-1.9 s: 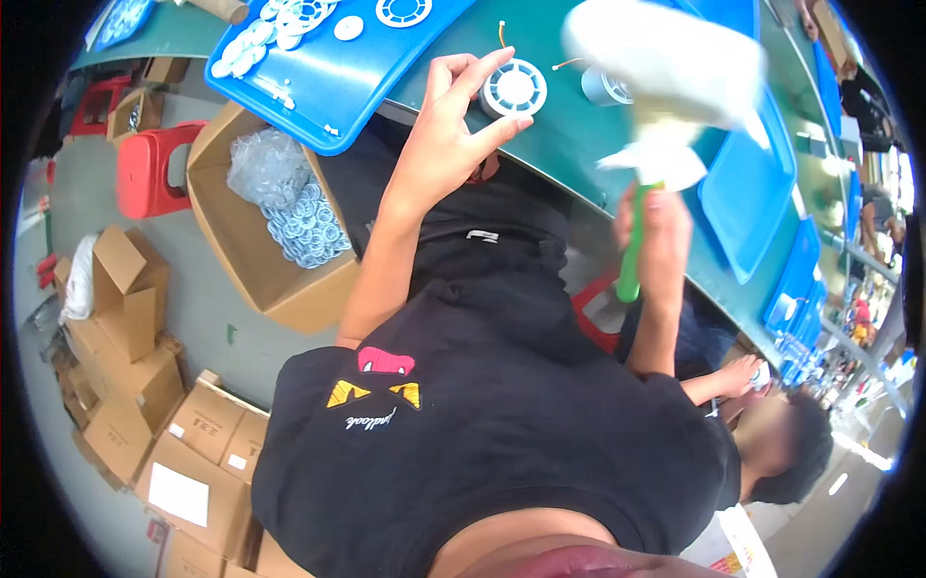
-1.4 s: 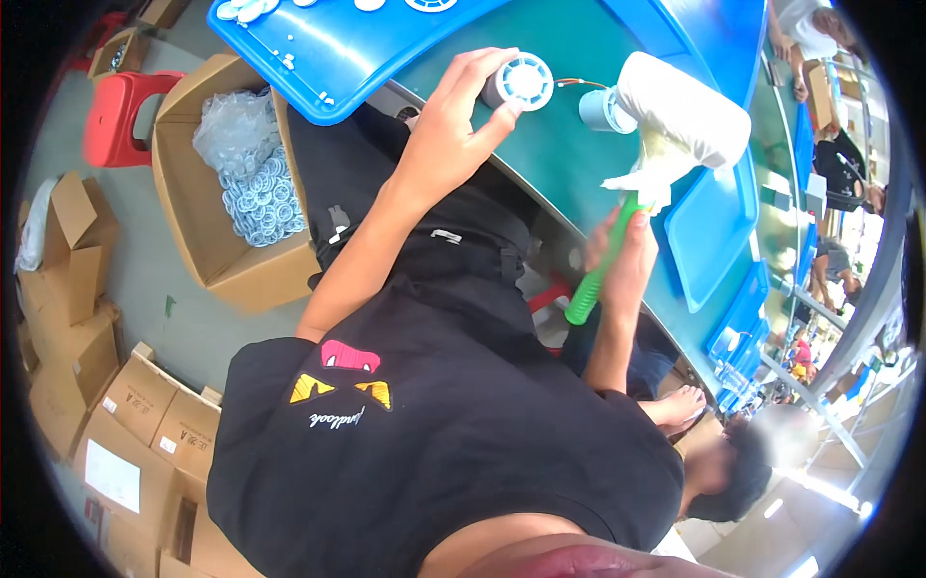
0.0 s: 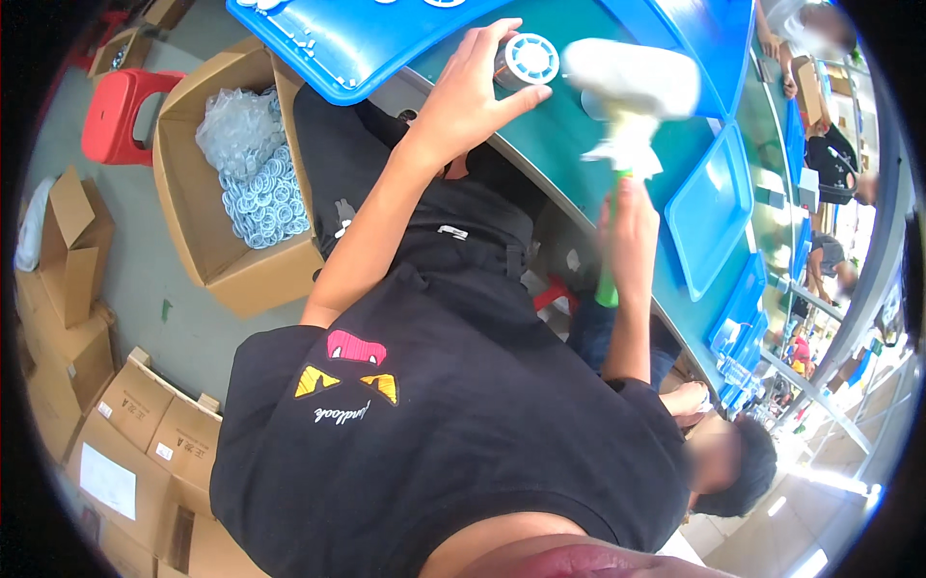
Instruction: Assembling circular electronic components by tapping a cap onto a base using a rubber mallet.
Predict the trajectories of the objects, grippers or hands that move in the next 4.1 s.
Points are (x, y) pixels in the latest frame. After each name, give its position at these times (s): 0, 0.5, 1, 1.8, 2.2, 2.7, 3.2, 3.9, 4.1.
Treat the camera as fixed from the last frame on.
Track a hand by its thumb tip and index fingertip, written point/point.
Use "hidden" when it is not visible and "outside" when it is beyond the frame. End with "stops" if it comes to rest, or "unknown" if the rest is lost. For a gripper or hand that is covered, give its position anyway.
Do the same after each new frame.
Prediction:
green-handled mallet with white wrapped head: (628, 137) (684, 113) (690, 145) (652, 156) (662, 149) stops
pale blue cylindrical component with wire: (527, 62) (529, 67) (591, 147) (705, 221) (705, 221) (705, 221) (705, 221) hidden hidden
pale blue cylindrical component with wire: (593, 105) (593, 105) (593, 105) (593, 105) (575, 87) (556, 86) (535, 86) (517, 78) (516, 80)
pale blue spoked ring cap: outside outside outside outside outside outside (593, 15) (598, 20) (598, 20)
small white disc: hidden hidden hidden hidden hidden (591, 33) (591, 33) (604, 74) (607, 86)
left hand: (542, 95)/(518, 25) (528, 93)/(513, 27) (595, 171)/(609, 122) (575, 145)/(570, 91) (581, 114)/(573, 60) (547, 120)/(533, 64) (542, 116)/(530, 55) (525, 111)/(515, 51) (525, 112)/(512, 53)
right hand: (629, 177)/(608, 195) (684, 150)/(648, 166) (685, 185)/(662, 195) (640, 205)/(648, 201) (629, 135)/(640, 121) (423, 2)/outside (570, 37)/(570, 18) (538, 82)/(538, 60) (542, 86)/(549, 66)

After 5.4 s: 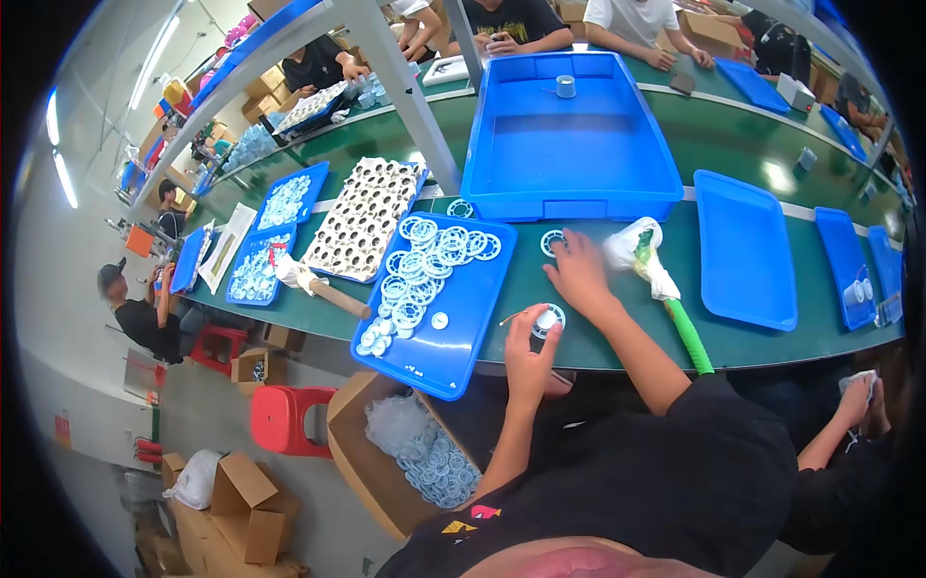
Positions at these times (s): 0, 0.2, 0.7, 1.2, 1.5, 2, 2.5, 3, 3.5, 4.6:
green-handled mallet with white wrapped head: (658, 277) (658, 277) (658, 277) (658, 277) (658, 277) (658, 277) (660, 276) (642, 280) (631, 272) (632, 285)
pale blue cylindrical component with wire: (546, 322) (542, 322) (553, 306) (563, 293) (564, 297) (563, 286) (578, 280) (582, 281) (582, 276) (575, 278)
pale blue spoked ring cap: (554, 243) (567, 262) (577, 259) (561, 290) (563, 295) (564, 282) (581, 276) (585, 277) (582, 272) (575, 272)
left hand: (558, 327)/(545, 307) (554, 327)/(542, 308) (571, 318)/(527, 284) (582, 308)/(535, 275) (582, 311)/(539, 279) (583, 297)/(547, 268) (592, 292)/(572, 260) (591, 293)/(573, 258) (590, 284)/(573, 253) (587, 284)/(553, 249)
right hand: (547, 268)/(557, 246) (569, 284)/(569, 267) (573, 274)/(585, 244) (557, 310)/(567, 273) (558, 314)/(571, 278) (610, 260)/(632, 234) (641, 270)/(646, 263) (626, 271)/(629, 286) (622, 256)/(621, 273) (624, 259)/(625, 275)

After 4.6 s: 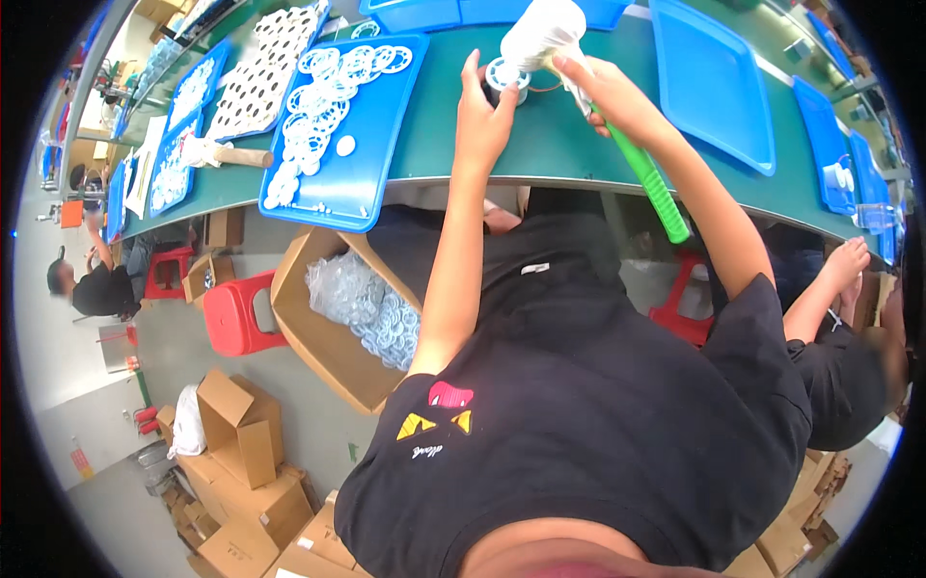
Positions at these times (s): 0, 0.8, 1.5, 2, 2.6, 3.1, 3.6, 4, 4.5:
green-handled mallet with white wrapped head: (579, 84) (536, 43) (556, 73) stops
pale blue cylindrical component with wire: (506, 81) (500, 75) (506, 38) (523, 53) (674, 89) (851, 246) stops
pale blue spoked ring cap: (506, 74) (501, 71) (528, 23) (639, 44) (701, 68) (697, 86) hidden hidden hidden
left hand: (521, 85)/(478, 53) (521, 80)/(463, 45) (466, 39)/(531, 31) (550, 58)/(514, 16) (691, 91)/(699, 50) outside outside outside outside
right hand: (565, 49)/(568, 74) (507, 36)/(531, 47) (568, 62)/(546, 16) (576, 51)/(572, 19) (566, 118)/(579, 97) (577, 114)/(590, 104) (573, 104)/(590, 108) (571, 99)/(584, 102) (580, 105)/(594, 93)

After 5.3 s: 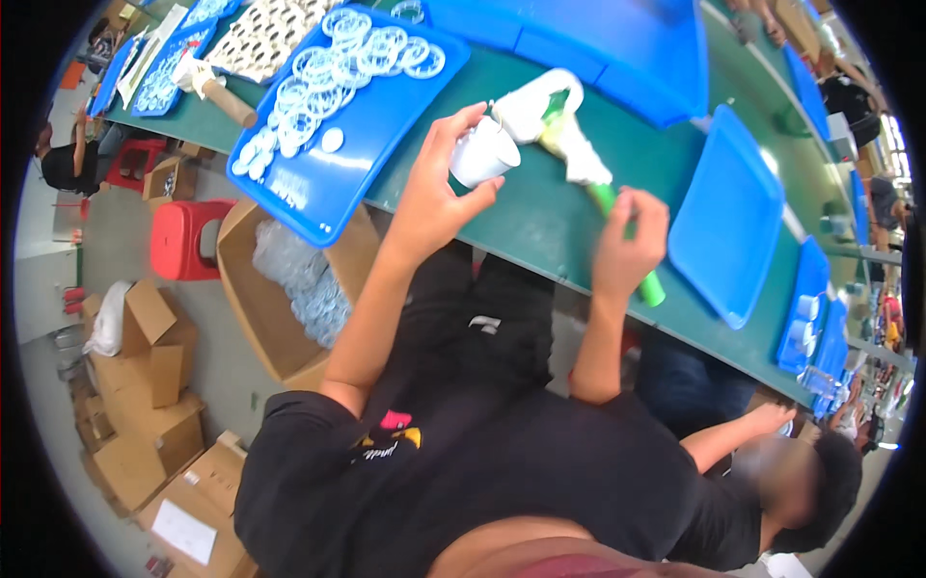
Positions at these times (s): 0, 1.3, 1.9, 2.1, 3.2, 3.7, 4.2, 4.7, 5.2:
pale blue cylindrical component with wire: (483, 152) (496, 194) (493, 195) (494, 196) (506, 190) (507, 167) (513, 183) hidden hidden
small white disc: (333, 140) (333, 140) (313, 149) (310, 158) (318, 172) (208, 167) (208, 145) (209, 127) (209, 127)
left hand: (501, 186)/(482, 111) (505, 223)/(494, 164) (503, 226)/(498, 162) (505, 220)/(497, 163) (519, 219)/(504, 157) (522, 205)/(500, 150) (526, 210)/(510, 146) (523, 217)/(515, 181) (511, 209)/(505, 163)
right hand: (626, 198)/(626, 197) (485, 119)/(495, 134) (327, 174)/(319, 161) (318, 162)/(319, 152) (321, 181)/(328, 140) (216, 170)/(206, 161) (216, 132)/(217, 124) (303, 151)/(299, 138) (298, 148)/(301, 138)

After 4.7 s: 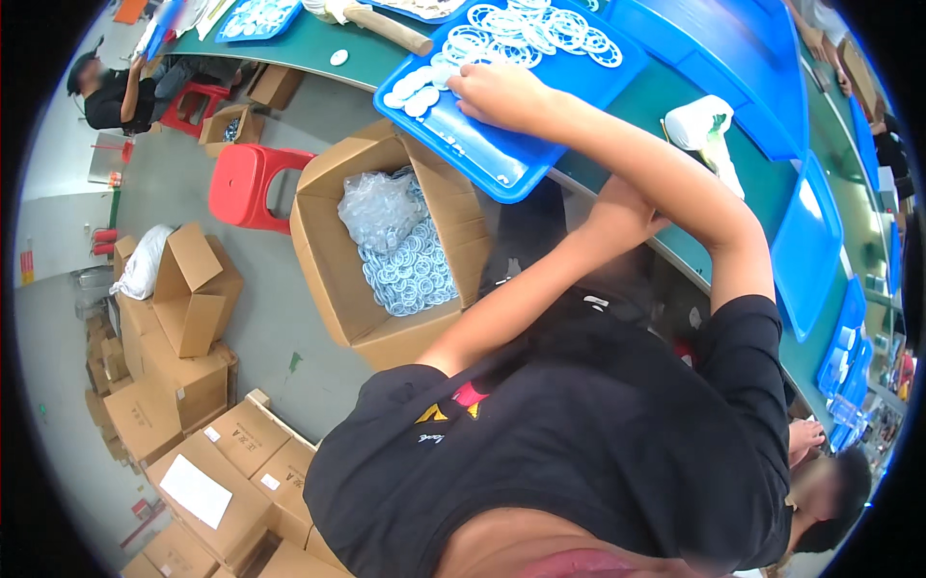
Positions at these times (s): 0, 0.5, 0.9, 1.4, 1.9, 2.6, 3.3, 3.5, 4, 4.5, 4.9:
pale blue cylindrical component with wire: hidden hidden hidden (657, 184) (666, 187) (657, 182) (652, 182) (652, 186) (664, 194) (671, 198) (674, 196)
pale blue spoked ring cap: hidden hidden (514, 95) (514, 95) (514, 95) (601, 120) (703, 216) (709, 217) (669, 192) (675, 195) (677, 194)
small white disc: hidden hidden hidden (672, 186) (669, 188) (659, 184) (650, 179) (651, 184) (664, 193) (672, 196) (675, 195)
left hand: (673, 212)/(673, 179) (661, 203)/(662, 161) (646, 213)/(642, 182) (658, 209)/(662, 156) (673, 218)/(670, 154) (661, 206)/(653, 159) (655, 207)/(657, 150) (655, 218)/(659, 151) (653, 217)/(658, 154) (656, 221)/(671, 159) (660, 220)/(672, 158)
right hand: (464, 102)/(458, 88) (466, 97)/(467, 89) (553, 109)/(556, 77) (664, 200)/(678, 180) (529, 126)/(528, 97) (618, 141)/(628, 118) (688, 229)/(707, 221) (697, 231)/(724, 213) (654, 215)/(685, 179) (659, 217)/(692, 182) (660, 214)/(696, 183)

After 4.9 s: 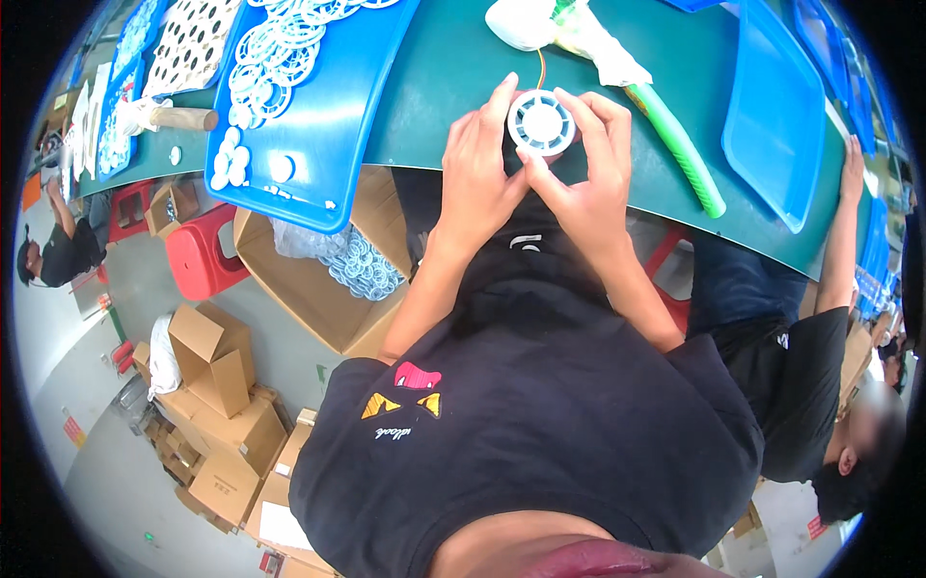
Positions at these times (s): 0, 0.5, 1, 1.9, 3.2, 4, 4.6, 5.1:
green-handled mallet with white wrapped head: (605, 53) (605, 53) (718, 106) (671, 170) (650, 88) stops
pale blue cylindrical component with wire: (540, 124) (546, 124) (552, 118) (544, 111) (501, 112) (632, 192) (675, 212) (694, 215)
pale blue spoked ring cap: (540, 121) (548, 121) (557, 115) (548, 106) (488, 76) hidden hidden (713, 189)
small white disc: (540, 123) (548, 122) (557, 115) (548, 106) hidden hidden hidden hidden
left hand: (541, 155)/(513, 80) (571, 152)/(525, 91) (571, 152)/(547, 80) (553, 139)/(518, 71) (445, 89)/(493, 57) (627, 141)/(650, 139) (684, 164)/(693, 153) (702, 169)/(708, 165)
right hand: (528, 155)/(562, 97) (601, 102)/(612, 74) (724, 111)/(684, 91) (671, 185)/(656, 202) (659, 114)/(678, 96) (668, 162)/(631, 146) (711, 181)/(694, 151) (736, 184)/(709, 157)

